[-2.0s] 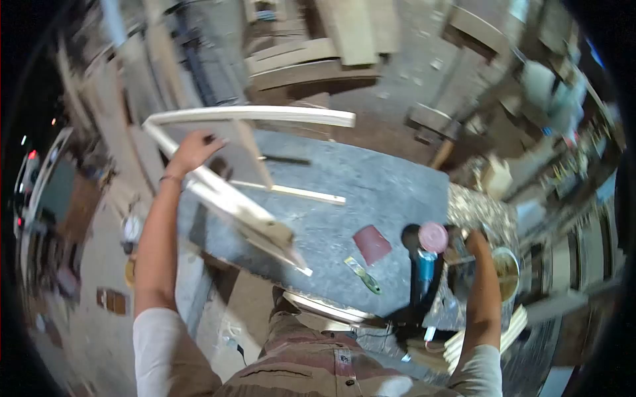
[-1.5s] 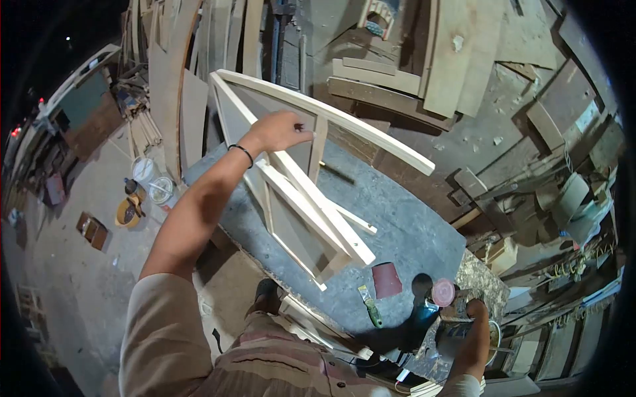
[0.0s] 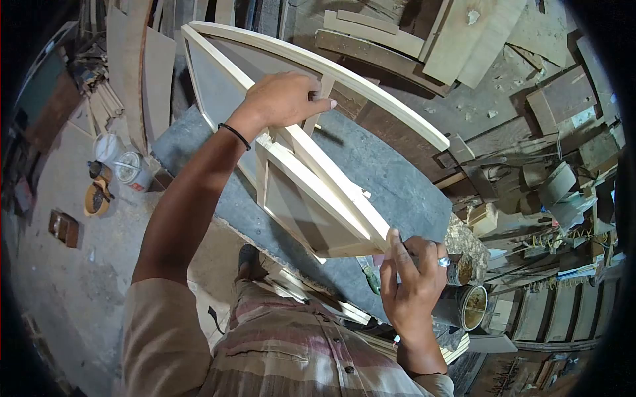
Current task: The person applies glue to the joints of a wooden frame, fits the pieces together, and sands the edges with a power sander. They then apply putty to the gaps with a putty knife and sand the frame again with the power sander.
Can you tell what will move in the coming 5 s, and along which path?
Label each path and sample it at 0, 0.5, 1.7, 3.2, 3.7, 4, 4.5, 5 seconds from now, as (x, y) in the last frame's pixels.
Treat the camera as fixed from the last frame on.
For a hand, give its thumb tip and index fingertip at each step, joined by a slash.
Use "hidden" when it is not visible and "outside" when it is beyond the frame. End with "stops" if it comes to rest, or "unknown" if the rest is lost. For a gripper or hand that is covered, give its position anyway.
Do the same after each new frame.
folding wooden frame: (290, 147) (293, 148) (293, 149) (312, 145) (292, 145) (296, 158) (303, 153) (303, 155)
small white glue bottle: hidden hidden hidden hidden (425, 319) (436, 318) (457, 272) (435, 259)
left hand: (334, 106)/(307, 100) (331, 106)/(305, 102) (333, 102)/(306, 100) (324, 98)/(302, 99) (314, 99)/(297, 94) (332, 103)/(302, 96) stops
right hand: (389, 261)/(394, 235) (378, 266)/(390, 235) (384, 262)/(399, 243) (369, 298)/(370, 296) (417, 313)/(429, 315) (436, 311)/(437, 312) (455, 277)/(458, 269) (431, 259)/(433, 256)

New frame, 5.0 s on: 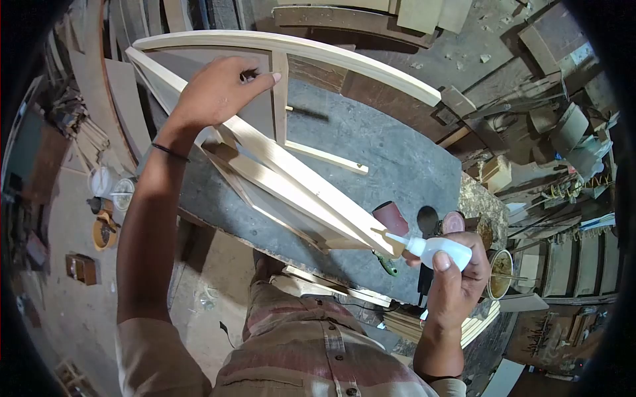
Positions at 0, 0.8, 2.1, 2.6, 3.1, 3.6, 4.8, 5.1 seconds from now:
folding wooden frame: (260, 147) (259, 145) (260, 143) (258, 138) (263, 139) (265, 142) (246, 145) (240, 141)
small white glue bottle: (440, 252) (435, 248) (435, 250) (434, 246) (493, 276) (450, 280) hidden hidden
green-handled putty knife: (386, 263) (386, 263) (386, 263) (386, 263) (386, 263) (386, 263) (408, 171) (367, 201)
right hand: (433, 254)/(437, 246) (426, 250)/(434, 244) (427, 251)/(434, 245) (433, 251)/(434, 239) (490, 282)/(498, 275) (444, 277)/(450, 278) (420, 203)/(413, 158) (379, 237)/(347, 207)

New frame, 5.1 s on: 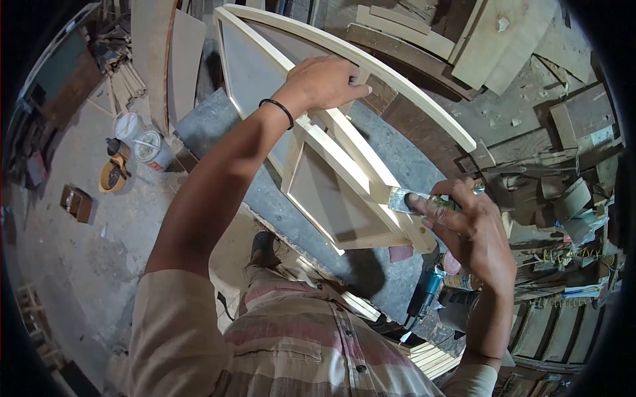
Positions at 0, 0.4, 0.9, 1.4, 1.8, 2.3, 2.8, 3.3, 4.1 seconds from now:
folding wooden frame: (320, 131) (320, 133) (320, 131) (319, 130) (310, 122) (295, 104) (310, 111) (319, 108) (323, 122)
green-handled putty knife: (429, 201) (416, 211) (429, 195) (441, 208) (405, 306) (322, 243) (305, 261) (276, 275) (286, 162)
left hand: (366, 92)/(345, 86) (367, 90)/(343, 88) (365, 91)/(344, 87) (366, 90)/(345, 85) (367, 62)/(347, 77) (363, 96)/(339, 99) (346, 172)/(343, 159) (344, 176)/(349, 163) (342, 174)/(353, 179)
right hand: (428, 230)/(418, 201) (428, 232)/(411, 215) (448, 213)/(432, 197) (468, 223)/(456, 217) (415, 324)/(400, 304) (319, 259)/(320, 229) (295, 269)/(304, 251) (267, 280)/(281, 271) (272, 158)/(290, 158)

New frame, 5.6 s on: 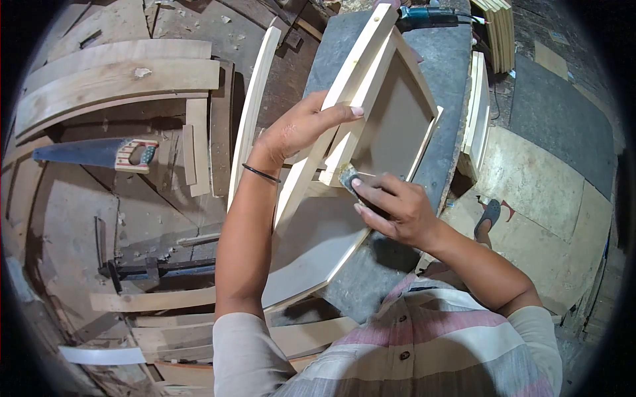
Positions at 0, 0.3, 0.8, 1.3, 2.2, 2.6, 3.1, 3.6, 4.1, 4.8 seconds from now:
folding wooden frame: (318, 164) (319, 165) (320, 164) (321, 165) (318, 166) (321, 161) (304, 189) (299, 224) (297, 226) (316, 186)
green-handled putty knife: (359, 189) (362, 190) (408, 216) (414, 219) (384, 199) (410, 225) (427, 229) (403, 219) (398, 237) (495, 204)
left hand: (363, 113)/(362, 116) (363, 115)/(363, 117) (362, 112)/(363, 112) (363, 112)/(361, 110) (363, 114)/(364, 114) (359, 109)/(358, 111) (345, 168)/(312, 132) (280, 294)/(245, 281) (264, 307)/(232, 307) (329, 211)/(269, 205)
right hand: (365, 208)/(357, 185) (367, 212)/(360, 181) (405, 229)/(405, 207) (408, 230)/(412, 212) (387, 215)/(380, 195) (412, 241)/(406, 222) (425, 237)/(415, 222) (406, 229)/(394, 218) (402, 246)/(389, 235) (497, 209)/(490, 194)

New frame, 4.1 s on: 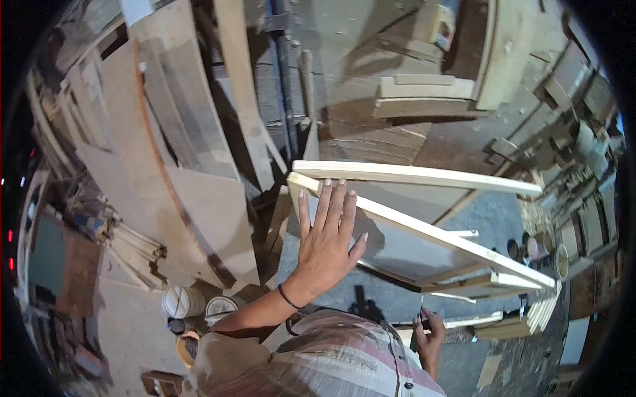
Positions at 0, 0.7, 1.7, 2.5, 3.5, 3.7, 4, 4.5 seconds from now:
folding wooden frame: (407, 226) (447, 241) (450, 248) stops
green-handled putty knife: (424, 317) (449, 364) (509, 340) (538, 286) hidden hidden hidden hidden
blue angle grinder with sanding disc: (527, 260) (527, 260) (527, 260) (527, 260) (527, 260) (526, 262) (555, 269) (541, 296)
left hand: (363, 237)/(350, 194) (493, 294)/(498, 256) (541, 296)/(544, 273) (540, 324)/(543, 316) (535, 345)/(527, 339) (541, 327)/(537, 307) (558, 326)/(564, 302) (540, 332)/(549, 316)
right hand: (417, 322)/(423, 309) (448, 367)/(453, 358) (503, 346)/(509, 342) (538, 291)/(543, 285) (539, 286)/(530, 280) (550, 275)/(538, 273) (573, 289)/(567, 277) (554, 298)/(546, 291)

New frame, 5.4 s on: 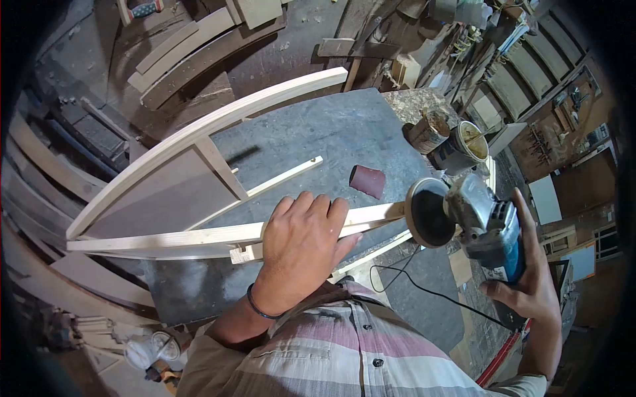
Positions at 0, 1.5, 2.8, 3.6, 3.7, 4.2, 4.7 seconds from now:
folding wooden frame: (219, 223) (222, 210) (218, 209) (219, 210) (219, 210) (221, 209) (193, 216)
blue angle grinder with sanding disc: (489, 230) (492, 213) (475, 217) (482, 210) (478, 214) (511, 222) (491, 285)
left hand: (353, 239)/(335, 218) (360, 238)/(336, 215) (360, 239)/(338, 215) (360, 241)/(338, 214) (360, 240)/(338, 213) (366, 246)/(359, 201) (371, 254)/(373, 223)
right hand: (490, 288)/(516, 191) (503, 278)/(521, 176) (496, 276)/(506, 173) (500, 272)/(511, 172) (500, 274)/(510, 173) (504, 277)/(536, 189) (475, 306)/(500, 282)

